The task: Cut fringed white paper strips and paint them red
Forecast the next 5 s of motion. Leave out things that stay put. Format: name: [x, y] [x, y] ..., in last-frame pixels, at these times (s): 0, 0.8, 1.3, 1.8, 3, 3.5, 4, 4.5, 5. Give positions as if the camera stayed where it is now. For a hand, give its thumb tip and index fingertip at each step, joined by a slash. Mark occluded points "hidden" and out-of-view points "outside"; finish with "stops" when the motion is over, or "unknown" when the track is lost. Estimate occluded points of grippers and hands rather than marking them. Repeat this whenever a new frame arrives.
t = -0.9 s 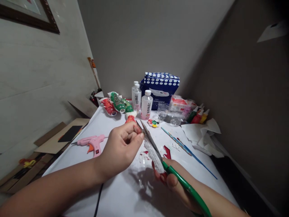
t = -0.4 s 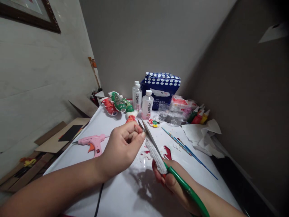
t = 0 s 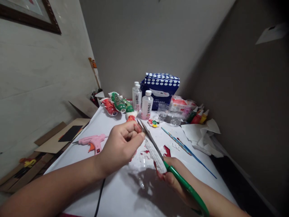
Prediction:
large scissors with green and red handles: [165, 165] [164, 161] [167, 162] [167, 163] [168, 168] [169, 172] [165, 181] [173, 155] [189, 144]
white paper strip: [154, 154] [152, 150] [147, 144] [146, 147] [146, 154] [133, 163] [111, 173] [122, 138] [122, 135]
left hand: [146, 133]/[139, 141] [154, 141]/[147, 142] [151, 140]/[137, 147] [150, 145]/[136, 149] [151, 150]/[136, 153] [135, 159]/[122, 159] [108, 167]/[101, 170] [121, 139]/[96, 143] [125, 138]/[99, 136]
right hand: [167, 173]/[162, 179] [163, 165]/[161, 178] [169, 166]/[162, 179] [173, 172]/[162, 181] [176, 178]/[161, 185] [184, 192]/[167, 190] [161, 212]/[167, 203] [169, 166]/[174, 169] [191, 146]/[197, 147]

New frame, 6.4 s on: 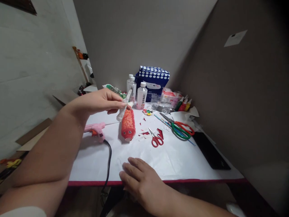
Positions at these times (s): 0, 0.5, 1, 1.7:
white paper strip: [125, 106] [133, 114] [148, 135] [148, 143]
left hand: [127, 107]/[115, 114] [136, 113]/[128, 118] [152, 141]/[139, 142] [139, 137]/[133, 139]
right hand: [125, 187]/[120, 174] [190, 202]/[180, 201] [187, 198]/[177, 174] [158, 144]/[156, 144]

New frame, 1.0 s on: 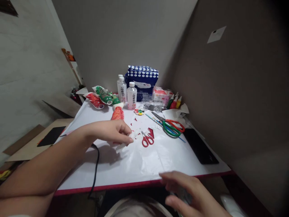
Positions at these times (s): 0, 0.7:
white paper strip: [131, 136] [134, 144]
left hand: [134, 142]/[122, 144] [124, 139]/[118, 141]
right hand: [171, 198]/[164, 173] [146, 144]/[144, 145]

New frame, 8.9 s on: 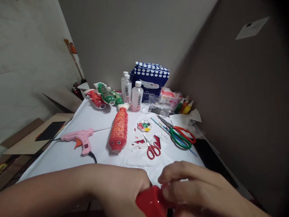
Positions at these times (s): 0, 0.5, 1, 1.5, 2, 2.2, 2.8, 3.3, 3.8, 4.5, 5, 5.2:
large scissors with green and red handles: [176, 133] [176, 133] [176, 133] [176, 133] [176, 133] [176, 133] [176, 133] [178, 134] [176, 132] [171, 121] [168, 119] [168, 119]
red paint bottle: [151, 202] [150, 201] [142, 159] [136, 133] [129, 118] [130, 121] [129, 120] stops
red paint bottle cap: hidden [164, 196] [159, 137] [152, 113] [148, 115] stops
blue paintbrush: [184, 146] [184, 146] [184, 146] [184, 146] [184, 146] [184, 146] [184, 146] [184, 146] [184, 146] [184, 146] [184, 146] [175, 134]
left hand: outside outside [155, 186]/[158, 187] [156, 146]/[152, 142] [146, 125]/[141, 113] [142, 122]/[139, 109] [140, 120]/[137, 110] [136, 118]/[136, 109] [133, 116]/[135, 110] [132, 118]/[135, 112] [132, 118]/[136, 113] [132, 119]/[136, 115]

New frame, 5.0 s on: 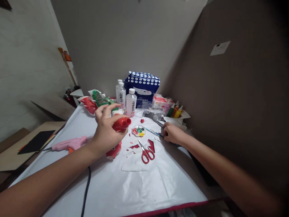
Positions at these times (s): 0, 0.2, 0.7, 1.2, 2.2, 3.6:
red paint bottle: [121, 124] [122, 124] [122, 125] [123, 126] [132, 132] hidden
blue paintbrush: [163, 136] [165, 136] [166, 135] [166, 123] [143, 129] [162, 121]
left hand: [126, 124]/[129, 119] [126, 125]/[130, 121] [126, 126]/[130, 120] [132, 126]/[131, 121] [126, 133]/[124, 123] [131, 153]/[130, 154]
right hand: [162, 135]/[162, 132] [162, 135]/[161, 132] [162, 133]/[163, 131] [160, 121]/[161, 124] [130, 133]/[130, 132] [156, 120]/[155, 117]

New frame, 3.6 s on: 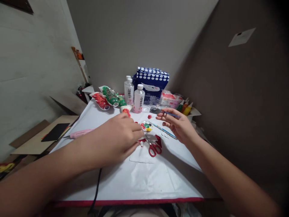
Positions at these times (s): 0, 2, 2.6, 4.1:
blue paintbrush: [171, 115] [156, 125] [157, 123] [161, 165]
left hand: [141, 141]/[140, 143] [134, 159]/[138, 158] unknown
right hand: [165, 114]/[164, 112] [149, 126]/[147, 126] [151, 124]/[149, 126] [153, 161]/[151, 163]

